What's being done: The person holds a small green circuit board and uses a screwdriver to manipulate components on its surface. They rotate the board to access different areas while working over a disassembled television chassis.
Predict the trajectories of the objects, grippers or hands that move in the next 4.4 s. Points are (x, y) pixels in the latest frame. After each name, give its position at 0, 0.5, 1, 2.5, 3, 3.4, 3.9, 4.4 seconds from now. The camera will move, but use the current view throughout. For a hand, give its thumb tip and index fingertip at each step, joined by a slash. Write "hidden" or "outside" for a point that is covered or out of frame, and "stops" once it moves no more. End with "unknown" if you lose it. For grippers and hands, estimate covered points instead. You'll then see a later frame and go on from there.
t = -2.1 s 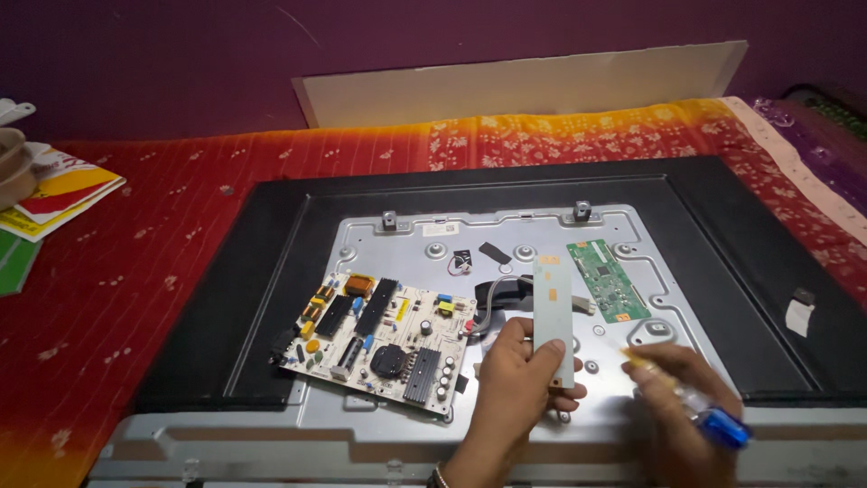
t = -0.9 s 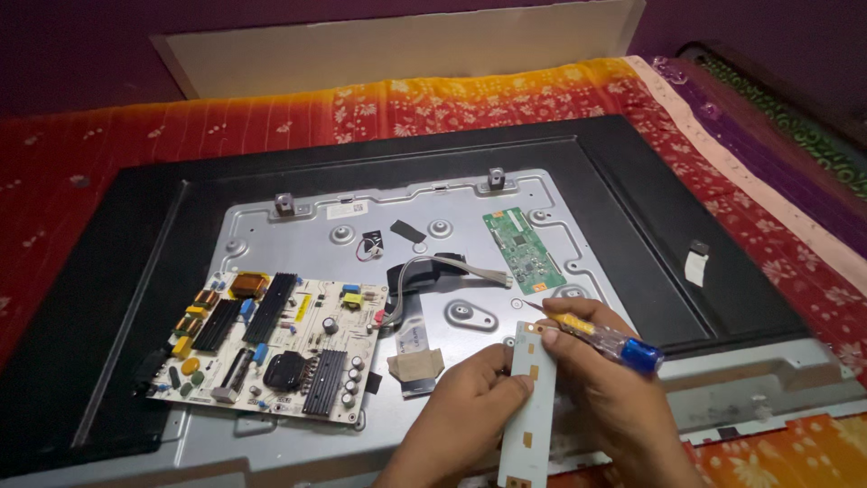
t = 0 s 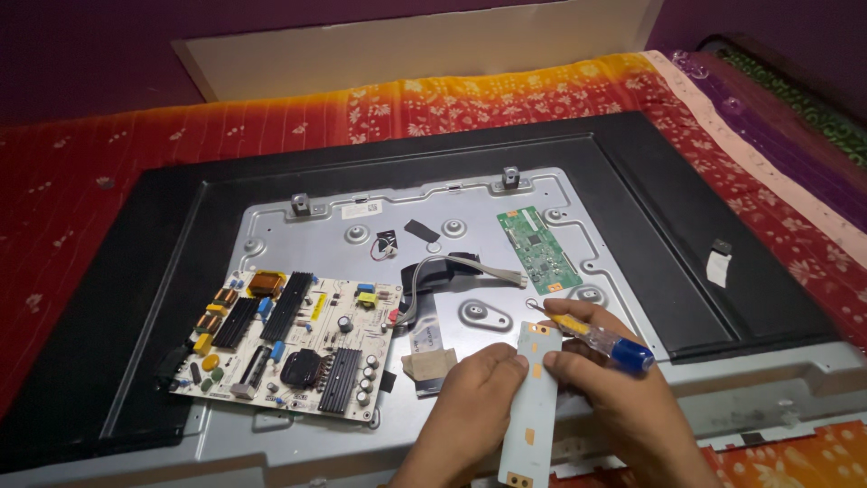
narrow green circuit board with pale back: (531, 407) (531, 408) (516, 392) (511, 387) (513, 357) (506, 357) (505, 344) (502, 341)
blue and yellow screwdriver: (597, 339) (597, 340) (628, 354) (598, 367) (598, 362) (576, 375) (569, 382) (561, 391)
left hand: (520, 360)/(530, 370) (535, 373)/(538, 381) (508, 359)/(518, 360) (501, 354)/(515, 347) (498, 334)/(511, 327) (495, 331)/(508, 326) (495, 330)/(507, 318) (494, 327)/(510, 312)
right hand: (551, 360)/(546, 312) (557, 354)/(544, 318) (594, 335)/(567, 335) (563, 364)/(549, 359) (559, 349)/(550, 341) (535, 359)/(535, 350) (529, 360)/(524, 340) (525, 371)/(527, 343)

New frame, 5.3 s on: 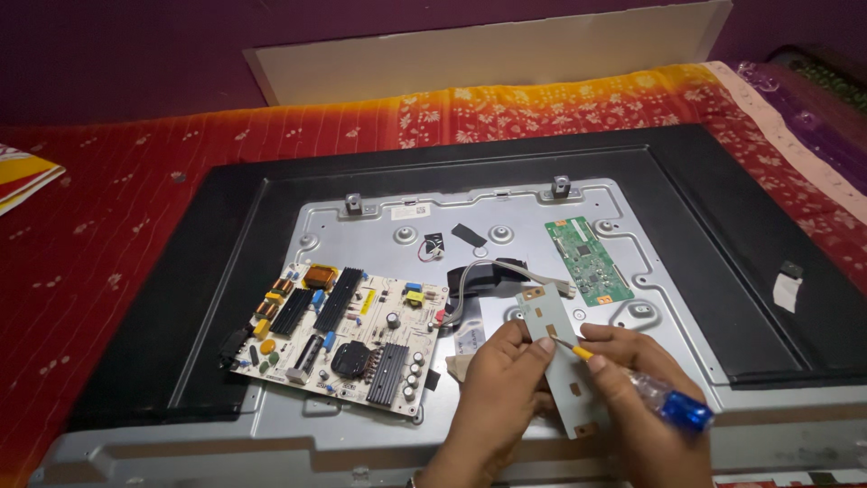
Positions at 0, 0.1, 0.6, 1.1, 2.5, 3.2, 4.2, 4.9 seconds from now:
narrow green circuit board with pale back: (562, 362) (563, 362) (563, 365) (562, 366) (544, 372) (519, 368) (500, 357) (539, 306)
blue and yellow screwdriver: (639, 384) (644, 378) (648, 370) (651, 364) (649, 370) hidden (602, 398) (625, 366)
left hand: (545, 340)/(559, 333) (547, 340)/(561, 329) (545, 340)/(558, 338) (532, 341)/(553, 332) (532, 328)/(543, 326) (465, 309)/(529, 309) (424, 311)/(502, 317) (532, 329)/(539, 298)
right hand: (598, 359)/(586, 349) (603, 359)/(588, 345) (614, 350)/(585, 340) (622, 344)/(593, 343) (619, 355)/(590, 354) (644, 337)/(633, 329) (551, 409)/(547, 397) (584, 358)/(575, 356)

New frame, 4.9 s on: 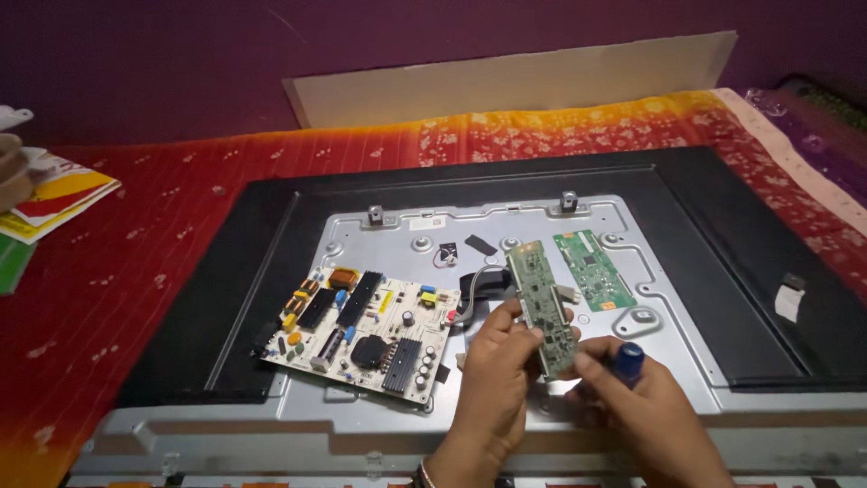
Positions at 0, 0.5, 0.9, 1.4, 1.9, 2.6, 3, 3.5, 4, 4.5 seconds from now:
narrow green circuit board with pale back: (543, 309) (544, 317) (550, 343) stops
blue and yellow screwdriver: (626, 369) (672, 357) (638, 367) (638, 372) (632, 372) (633, 369) (629, 374) (626, 375) (631, 369) (626, 375)
right hand: (586, 359)/(579, 359) (670, 341)/(631, 342) (603, 361)/(596, 346) (603, 366)/(598, 354) (597, 363)/(594, 357) (597, 364)/(587, 353) (597, 373)/(587, 354) (593, 372)/(587, 351) (595, 362)/(579, 349) (589, 366)/(578, 349)

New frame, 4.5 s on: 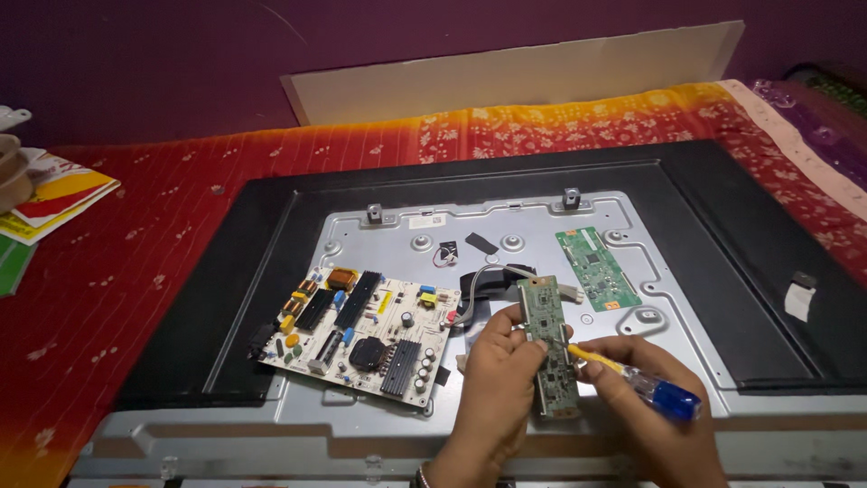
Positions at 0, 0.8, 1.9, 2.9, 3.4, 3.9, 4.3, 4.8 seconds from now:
narrow green circuit board with pale back: (550, 347) (550, 347) (557, 359) (557, 375) stops
left hand: (542, 342)/(545, 310) (534, 335)/(542, 313) (546, 331)/(552, 320) (548, 341)/(558, 320) (550, 343)/(562, 325) (550, 343)/(564, 323) (545, 340)/(560, 321) (554, 345)/(567, 325)

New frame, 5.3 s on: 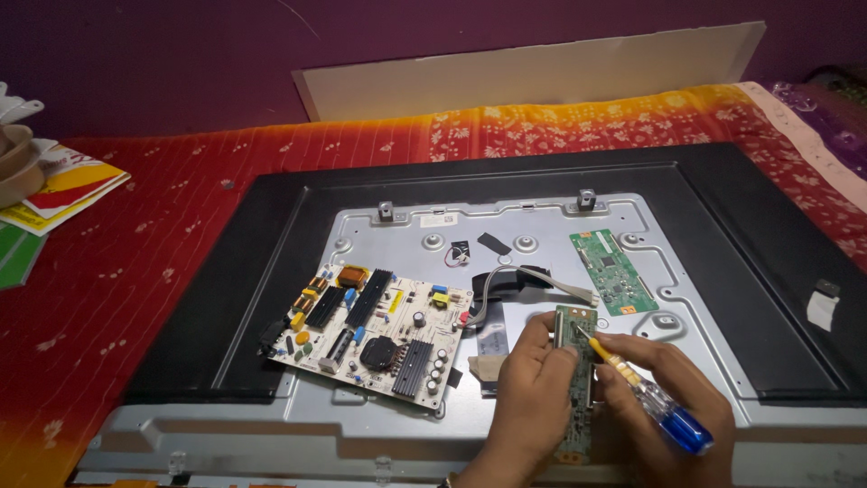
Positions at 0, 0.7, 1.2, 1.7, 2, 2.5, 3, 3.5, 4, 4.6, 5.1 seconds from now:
blue and yellow screwdriver: (646, 390) (644, 392) (642, 396) (666, 392) (665, 396) (656, 398) (648, 403) (664, 399) (663, 400) (655, 402) (644, 403)
left hand: (569, 346)/(583, 326) (564, 344)/(579, 323) (563, 344)/(575, 323) (563, 343)/(572, 318) (566, 332)/(578, 329) (574, 337)/(580, 332) (562, 331)/(568, 327) (560, 329)/(574, 329) (557, 332)/(580, 331) (562, 339)/(585, 332) (562, 343)/(583, 336)
right hand: (606, 371)/(606, 341) (603, 371)/(602, 343) (603, 378)/(600, 350) (626, 374)/(623, 344) (623, 375)/(623, 344) (617, 375)/(615, 344) (610, 385)/(608, 354) (627, 374)/(628, 346) (620, 377)/(621, 346) (617, 379)/(618, 352) (605, 388)/(605, 353)

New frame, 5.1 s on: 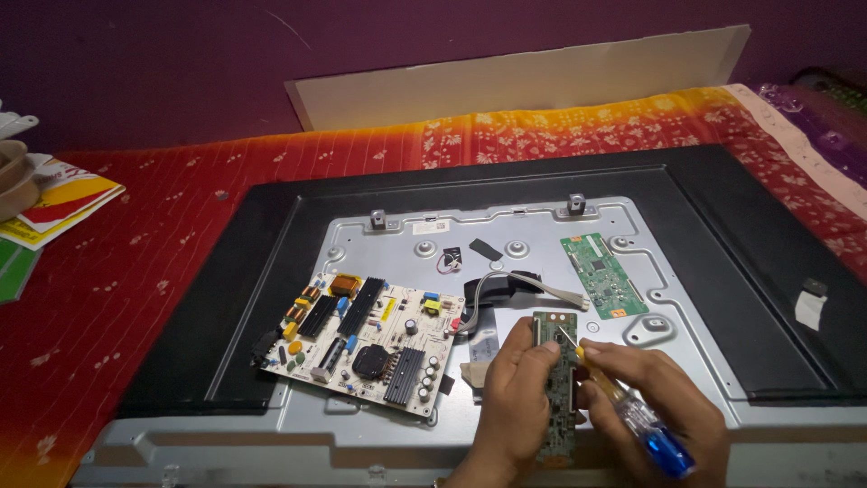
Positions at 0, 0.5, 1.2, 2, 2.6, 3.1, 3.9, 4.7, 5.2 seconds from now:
narrow green circuit board with pale back: (558, 386) (557, 386) (554, 382) (557, 387) (578, 402) (531, 367) (509, 360) (556, 382) (561, 387)
blue and yellow screwdriver: (629, 404) (625, 411) (635, 417) (618, 429) hidden hidden hidden (687, 359) (684, 359)
left hand: (548, 346)/(568, 339) (546, 345)/(567, 342) (541, 346)/(562, 341) (546, 345)/(566, 338) (564, 355)/(580, 343) (531, 321)/(534, 318) (461, 299)/(503, 316) (530, 321)/(566, 334) (539, 324)/(573, 340)
right hand: (591, 390)/(590, 355) (591, 399)/(584, 356) (595, 389)/(589, 357) (589, 403)/(577, 359) (598, 383)/(585, 360) (630, 476)/(606, 464) outside (683, 367)/(704, 342) (675, 364)/(697, 341)

